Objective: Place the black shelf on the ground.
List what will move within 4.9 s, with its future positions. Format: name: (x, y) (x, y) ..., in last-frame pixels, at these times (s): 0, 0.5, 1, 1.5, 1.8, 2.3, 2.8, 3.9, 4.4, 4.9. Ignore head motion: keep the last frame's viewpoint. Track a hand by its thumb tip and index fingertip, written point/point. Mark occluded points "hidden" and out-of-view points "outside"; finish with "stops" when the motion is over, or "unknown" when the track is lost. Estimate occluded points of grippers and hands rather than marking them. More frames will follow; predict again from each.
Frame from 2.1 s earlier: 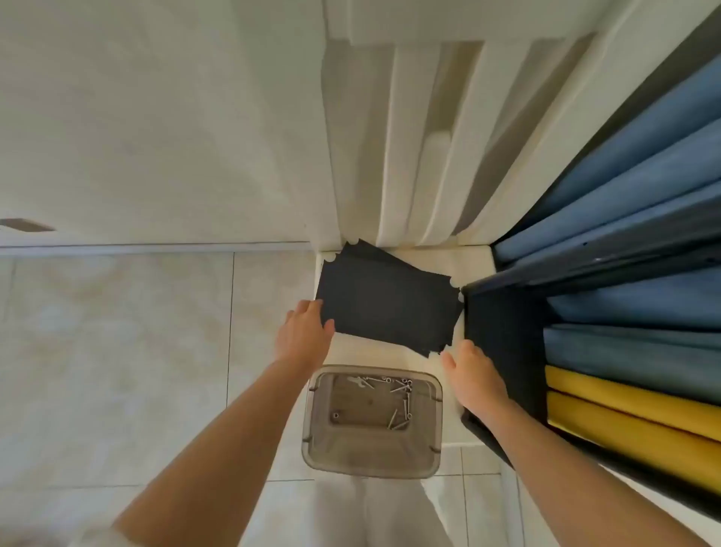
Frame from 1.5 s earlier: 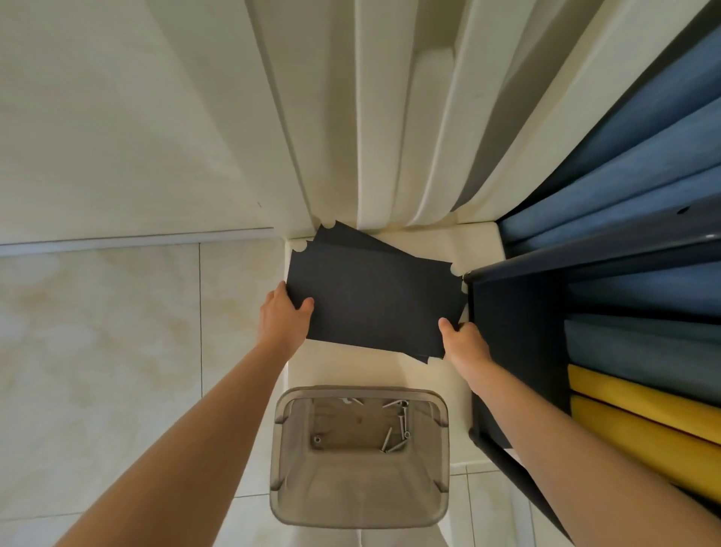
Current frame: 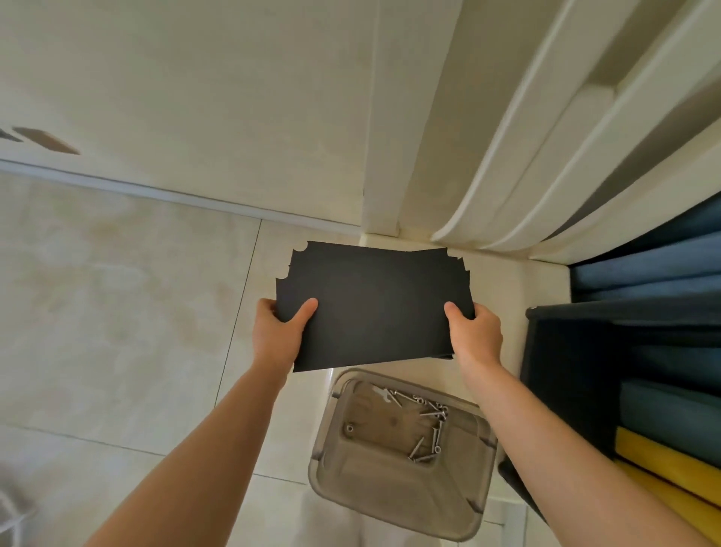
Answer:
stack of black shelf panels: (374, 306) (232, 330) outside outside outside outside outside outside outside outside
left hand: (312, 298)/(289, 304) (125, 349)/(97, 351) outside outside outside outside outside outside outside outside
right hand: (451, 300)/(455, 301) (338, 293)/(343, 280) outside outside outside outside outside outside outside outside

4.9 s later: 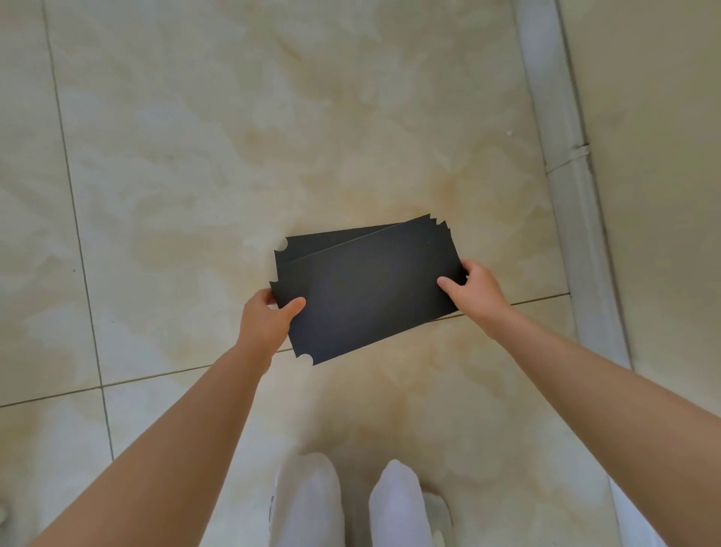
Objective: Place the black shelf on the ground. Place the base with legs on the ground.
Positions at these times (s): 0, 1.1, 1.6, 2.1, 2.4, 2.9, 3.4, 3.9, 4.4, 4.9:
stack of black shelf panels: (366, 286) (382, 277) stops

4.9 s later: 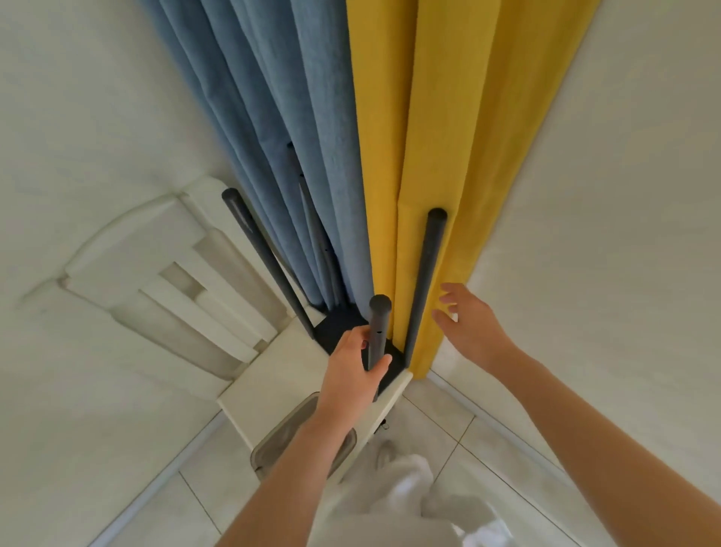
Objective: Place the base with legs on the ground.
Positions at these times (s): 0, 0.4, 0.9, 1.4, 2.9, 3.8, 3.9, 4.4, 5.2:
black base with four legs: (353, 336) (353, 338) (358, 346) (384, 374) outside outside outside outside outside
left hand: (387, 352)/(377, 337) (387, 348)/(387, 347) (376, 340)/(377, 348) (359, 333)/(355, 337) unknown
right hand: (434, 308)/(441, 283) (422, 292)/(431, 263) (402, 293)/(404, 283) (395, 296)/(390, 286) unknown

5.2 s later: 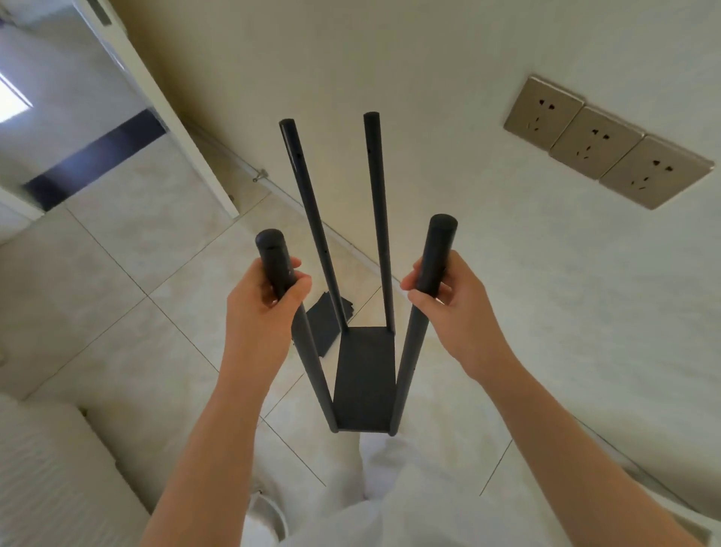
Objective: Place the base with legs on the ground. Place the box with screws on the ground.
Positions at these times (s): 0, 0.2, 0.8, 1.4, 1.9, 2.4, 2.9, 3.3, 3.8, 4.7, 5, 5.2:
black base with four legs: (365, 378) (371, 361) (372, 350) (363, 364) (374, 358) (385, 364) (384, 365) (388, 360) (389, 359) stops
left hand: (306, 276)/(296, 262) (326, 246)/(321, 239) (329, 248)/(332, 246) (334, 283)/(339, 275) (354, 310)/(358, 304) (367, 338)/(372, 333) (353, 360)/(361, 357) (358, 364)/(366, 356) (354, 363)/(359, 359) (407, 409)/(417, 409) (439, 513)/(453, 513) outside
right hand: (405, 286)/(414, 268) (413, 258)/(419, 244) (404, 266)/(408, 251) (397, 314)/(399, 302) (405, 351)/(406, 338) (417, 376)/(417, 363) (404, 392)/(407, 384) (405, 399)/(408, 391) (396, 390)/(404, 383) (422, 501)/(433, 489) outside outside

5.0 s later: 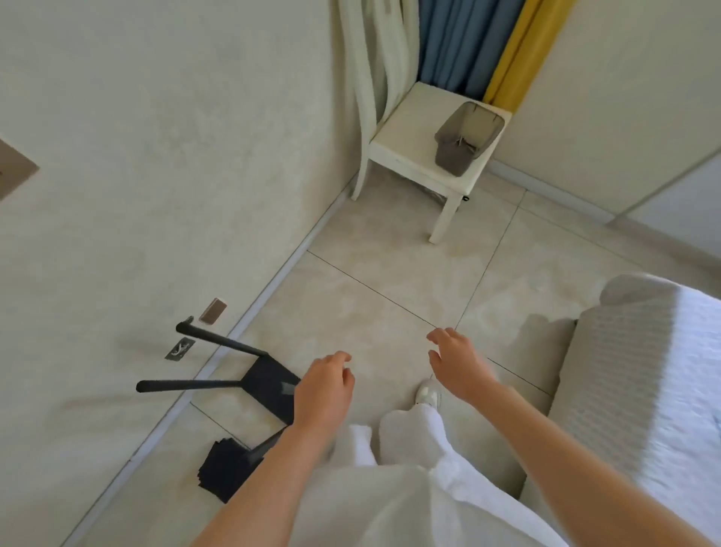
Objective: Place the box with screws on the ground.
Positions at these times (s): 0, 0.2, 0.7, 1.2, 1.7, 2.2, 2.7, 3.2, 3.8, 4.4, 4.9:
translucent plastic box of screws: (467, 138) (467, 138) (467, 138) (467, 138) (467, 138) (467, 138) (465, 137) (466, 140) (482, 106) (516, 94) (535, 196)
left hand: (346, 364)/(348, 350) (413, 325)/(414, 314) (470, 223)/(467, 221) (460, 125)/(458, 130) (462, 110)/(458, 117) (472, 125)/(466, 133) (448, 145)/(434, 149) (449, 146)/(437, 153) (468, 106)/(457, 111) (521, 113)/(530, 107) (577, 229)/(588, 231)
right hand: (435, 346)/(430, 332) (492, 321)/(486, 309) (563, 237)/(554, 233) (550, 136)/(544, 138) (539, 93)/(531, 96) (517, 89)/(512, 94) (490, 114)/(487, 114) (487, 118)/(485, 119) (493, 76)/(494, 73) (522, 34)/(521, 26) (517, 131)/(514, 124)

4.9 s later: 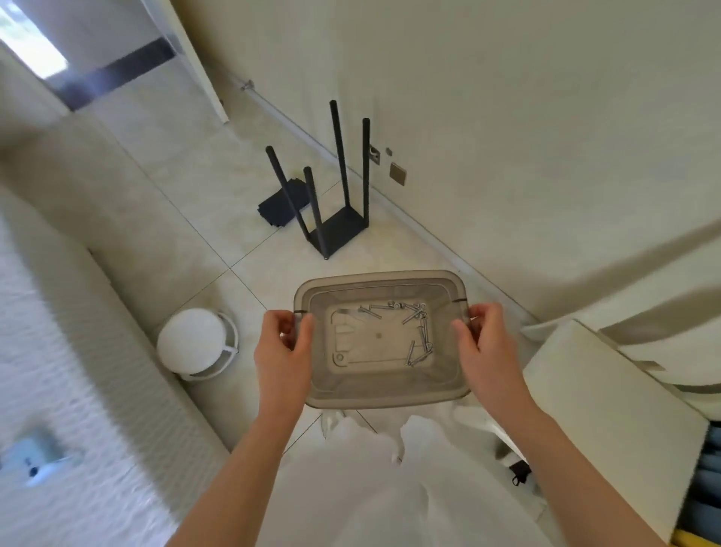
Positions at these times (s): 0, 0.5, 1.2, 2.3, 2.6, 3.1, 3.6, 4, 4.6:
translucent plastic box of screws: (381, 338) (256, 290) (238, 140) (265, 161) (298, 214) (344, 266) (351, 284) stops
left hand: (307, 315)/(300, 322) (173, 273)/(169, 282) (175, 138)/(168, 132) (247, 141)/(247, 134) (279, 196)/(278, 191) (325, 253)/(324, 252) (333, 279)/(329, 279) (329, 282)/(323, 285) (337, 275)/(338, 275)
right hand: (456, 318)/(466, 315) (311, 253)/(318, 249) (275, 101)/(278, 94) (300, 181)/(320, 183) (330, 237)/(350, 237) (370, 280)/(382, 277) (380, 291)/(385, 284) (374, 288)/(381, 280) (353, 302)/(366, 303)

